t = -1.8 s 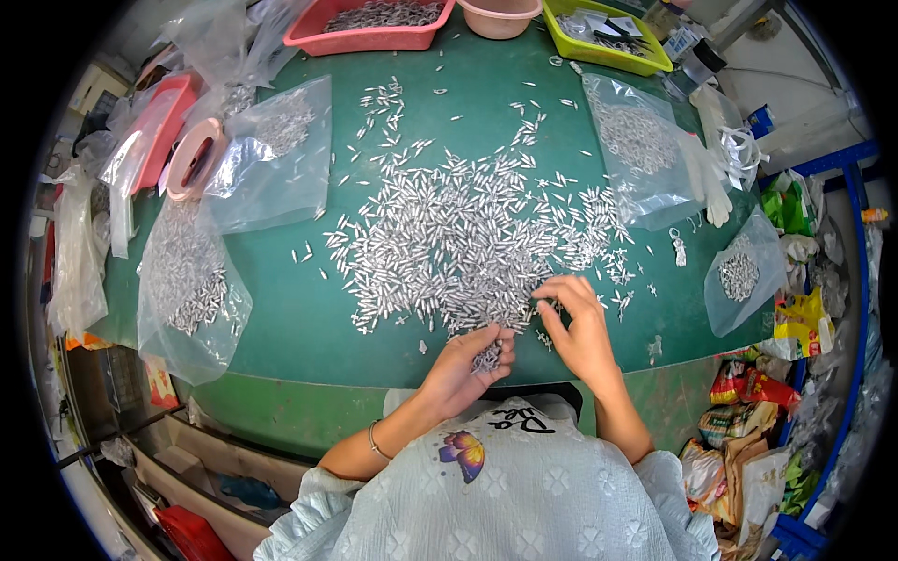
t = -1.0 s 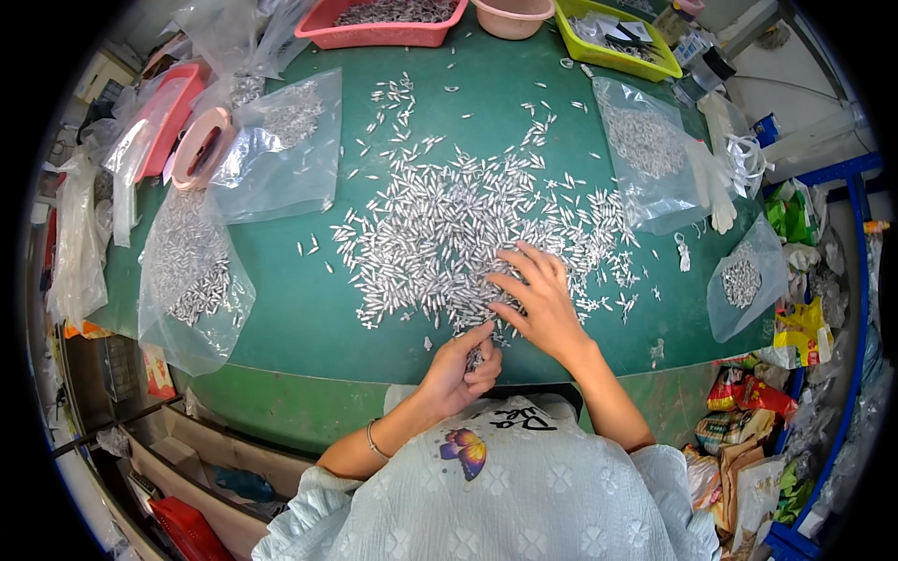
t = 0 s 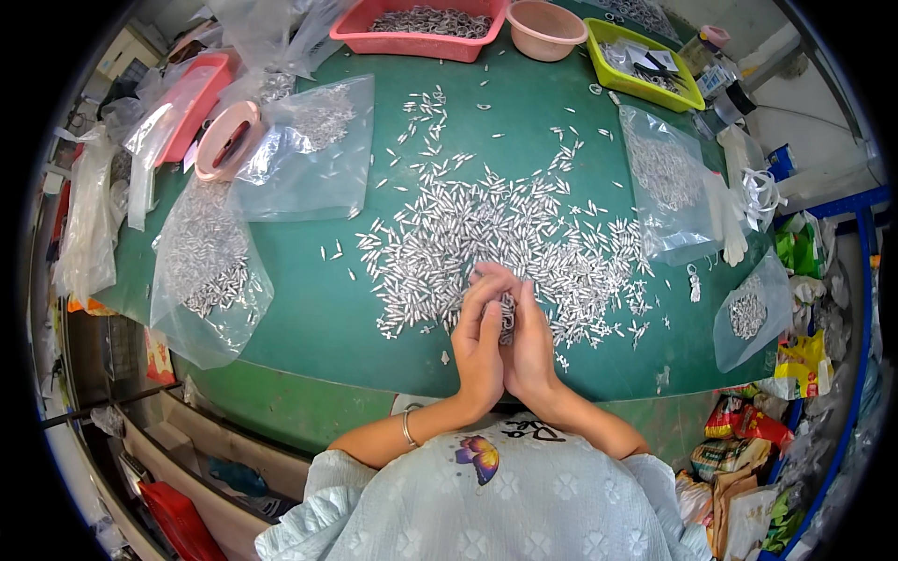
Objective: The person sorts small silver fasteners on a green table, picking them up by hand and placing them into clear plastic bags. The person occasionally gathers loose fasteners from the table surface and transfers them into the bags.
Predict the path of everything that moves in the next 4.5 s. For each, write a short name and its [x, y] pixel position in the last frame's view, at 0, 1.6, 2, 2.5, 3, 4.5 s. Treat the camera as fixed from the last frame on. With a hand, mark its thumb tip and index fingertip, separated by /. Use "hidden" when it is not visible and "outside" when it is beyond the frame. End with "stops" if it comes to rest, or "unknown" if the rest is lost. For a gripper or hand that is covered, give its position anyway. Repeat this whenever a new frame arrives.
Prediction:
handful of small silver fasteners: [507, 317] [467, 298] stops
left hand: [491, 307]/[504, 281] [458, 264]/[477, 263] [458, 260]/[476, 263] [459, 263]/[475, 275] [466, 268]/[482, 275] [464, 268]/[486, 261]
right hand: [525, 282]/[490, 266] [501, 180]/[503, 174] [493, 232]/[489, 212] [497, 227]/[495, 216] [496, 222]/[495, 211] [489, 207]/[490, 196]

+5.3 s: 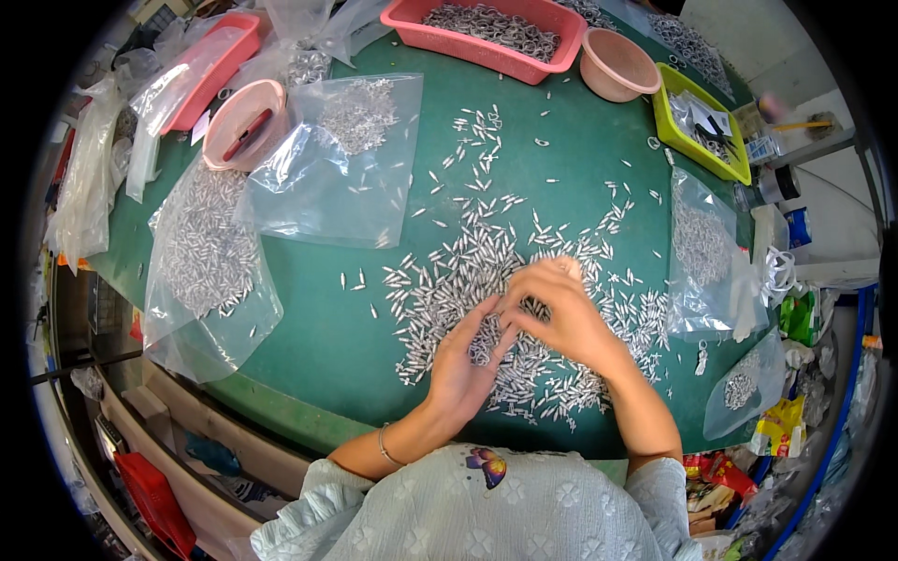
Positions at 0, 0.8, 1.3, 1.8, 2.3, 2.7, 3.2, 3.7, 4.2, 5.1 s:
handful of small silver fasteners: [485, 341] [473, 342] [465, 348] [485, 364] [590, 378] [587, 388] [696, 317] [696, 297] [706, 285] [700, 293]
left hand: [482, 309]/[498, 298] [472, 317]/[486, 305] [461, 310]/[465, 320] [485, 331]/[494, 327] [591, 374]/[606, 328] [604, 384]/[618, 338] [467, 343]/[475, 311] [443, 342]/[448, 317] [444, 338]/[449, 323] [453, 335]/[461, 323]
right hand: [517, 305]/[522, 297] [621, 220]/[609, 210] [689, 364]/[679, 356] [723, 388]/[739, 385] [621, 358]/[596, 323] [593, 353]/[568, 331] [713, 303]/[709, 299] [701, 277]/[697, 276] [710, 265]/[706, 264] [703, 275]/[702, 275]

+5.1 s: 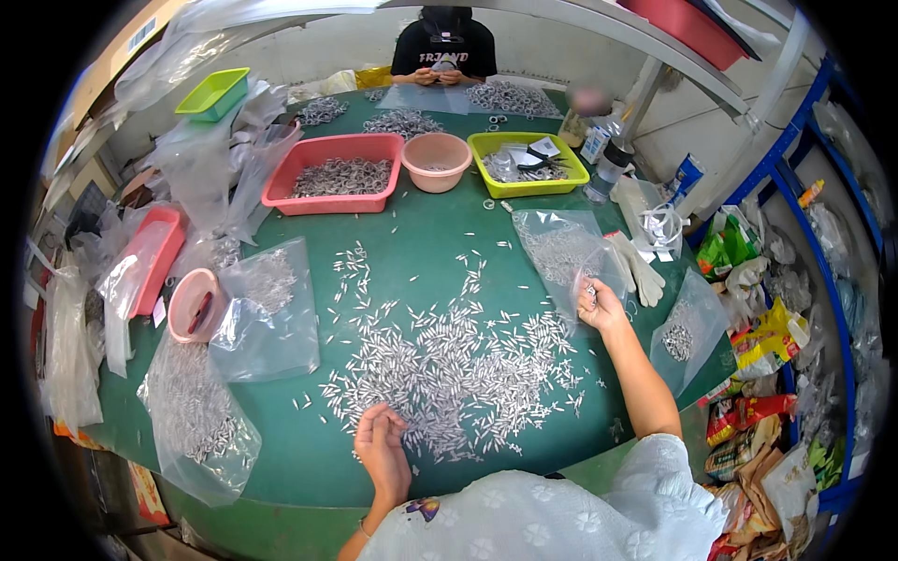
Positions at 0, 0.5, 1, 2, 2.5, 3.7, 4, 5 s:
left hand: [383, 416]/[384, 405] [384, 417]/[386, 407] [389, 418]/[393, 410] [352, 378]/[355, 364] [345, 417]/[332, 393] [327, 430]/[316, 411] [328, 430]/[318, 412] [346, 429]/[342, 411]
right hand: [585, 276]/[583, 277] [584, 254]/[586, 242] [591, 272]/[593, 254] [526, 301]/[523, 281] [408, 286]/[400, 272] [367, 251]/[364, 237] [371, 251]/[370, 243] [611, 325]/[606, 331]

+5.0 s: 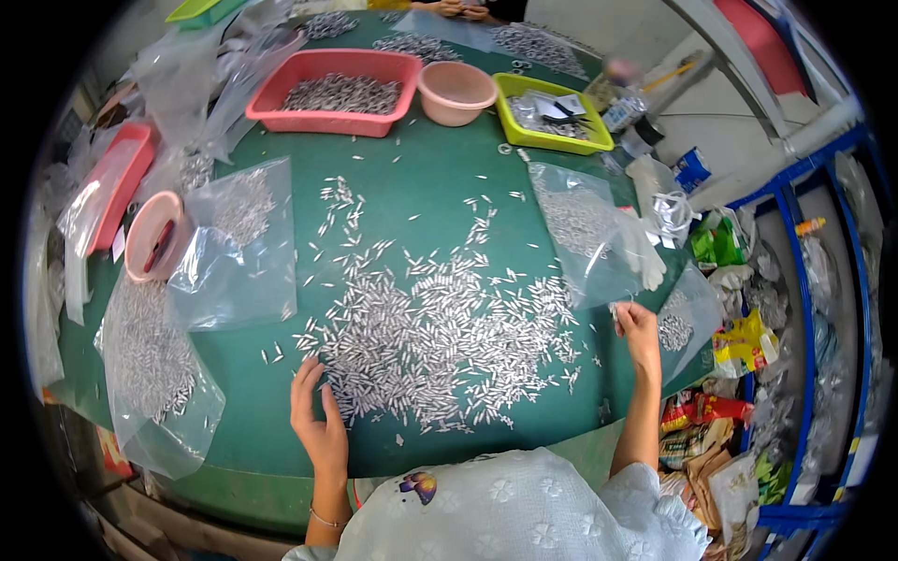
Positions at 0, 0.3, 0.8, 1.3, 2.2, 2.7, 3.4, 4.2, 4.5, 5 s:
left hand: [324, 389]/[321, 367] [343, 405]/[338, 382] [354, 416]/[336, 388] [391, 410]/[383, 378] [473, 494]/[483, 467] [458, 485]/[468, 461] [461, 471]/[472, 463] [467, 466]/[489, 466] [475, 479]/[494, 466] [453, 429]/[472, 408]
right hand: [616, 307]/[609, 312] [610, 252]/[605, 252] [595, 280]/[599, 266] [448, 411]/[458, 371] [500, 363]/[503, 356] [602, 364]/[597, 365] [481, 426]/[485, 391] [492, 415]/[496, 408] [506, 402]/[512, 399] [511, 406]/[515, 405]

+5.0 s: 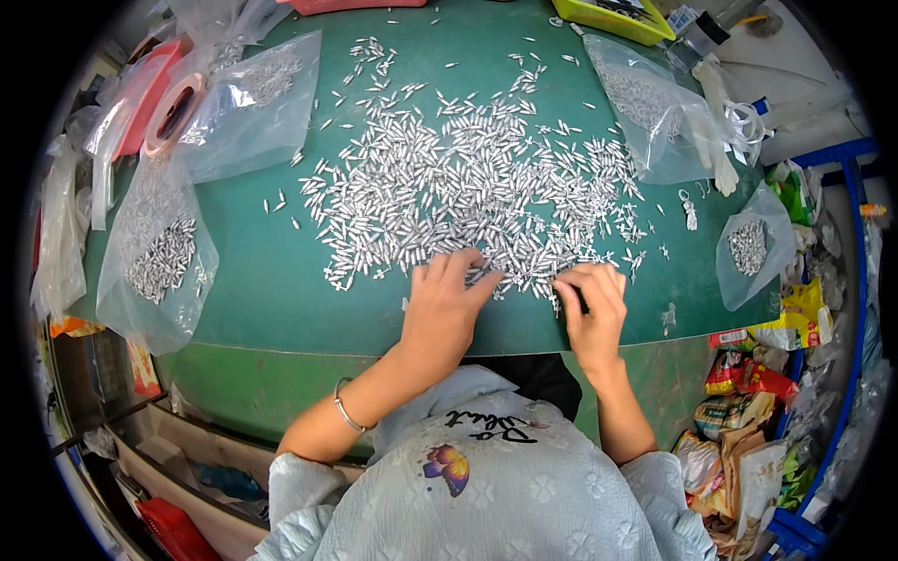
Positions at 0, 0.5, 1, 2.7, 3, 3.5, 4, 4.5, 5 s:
handful of tapered silver fasteners: hidden hidden hidden [482, 383] [477, 381] [458, 374] [456, 368] [455, 362] [475, 335]
left hand: [480, 304]/[505, 277] [499, 345]/[521, 337] [482, 318]/[497, 301] [491, 365]/[513, 360] [487, 358]/[515, 363] [454, 340]/[487, 342] [430, 365]/[445, 332] [455, 351]/[488, 338] [468, 326]/[508, 321]
right hand: [556, 285]/[562, 282] [545, 269]/[547, 260] [530, 278]/[532, 250] [511, 299]/[521, 284] [506, 305]/[511, 292] [467, 370]/[456, 343] [456, 361]/[455, 347] [461, 294]/[461, 287] [454, 273]/[454, 269]

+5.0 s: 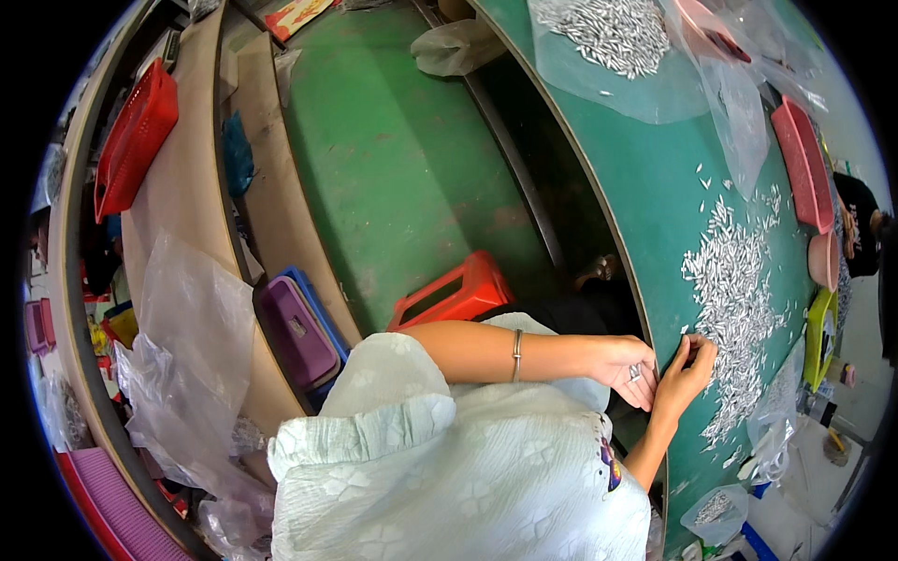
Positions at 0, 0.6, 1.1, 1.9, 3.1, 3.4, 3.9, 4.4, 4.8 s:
handful of tapered silver fasteners: [634, 373] [609, 378] [621, 399] [605, 385] [604, 387] [608, 386] [609, 384] stops
left hand: [651, 368]/[652, 390] [627, 378]/[638, 379] [645, 392]/[646, 404] [624, 377]/[621, 394] [625, 387]/[625, 400] [628, 386]/[626, 399] [631, 366]/[631, 396] [622, 371]/[622, 388] [627, 375]/[624, 384]
right hand: [688, 341]/[690, 340] [701, 358]/[720, 346] [700, 375]/[714, 371] [655, 394]/[669, 386] [688, 356]/[702, 345] [693, 353]/[705, 342] [650, 397]/[662, 384] [682, 363]/[695, 353] [658, 378]/[684, 353]

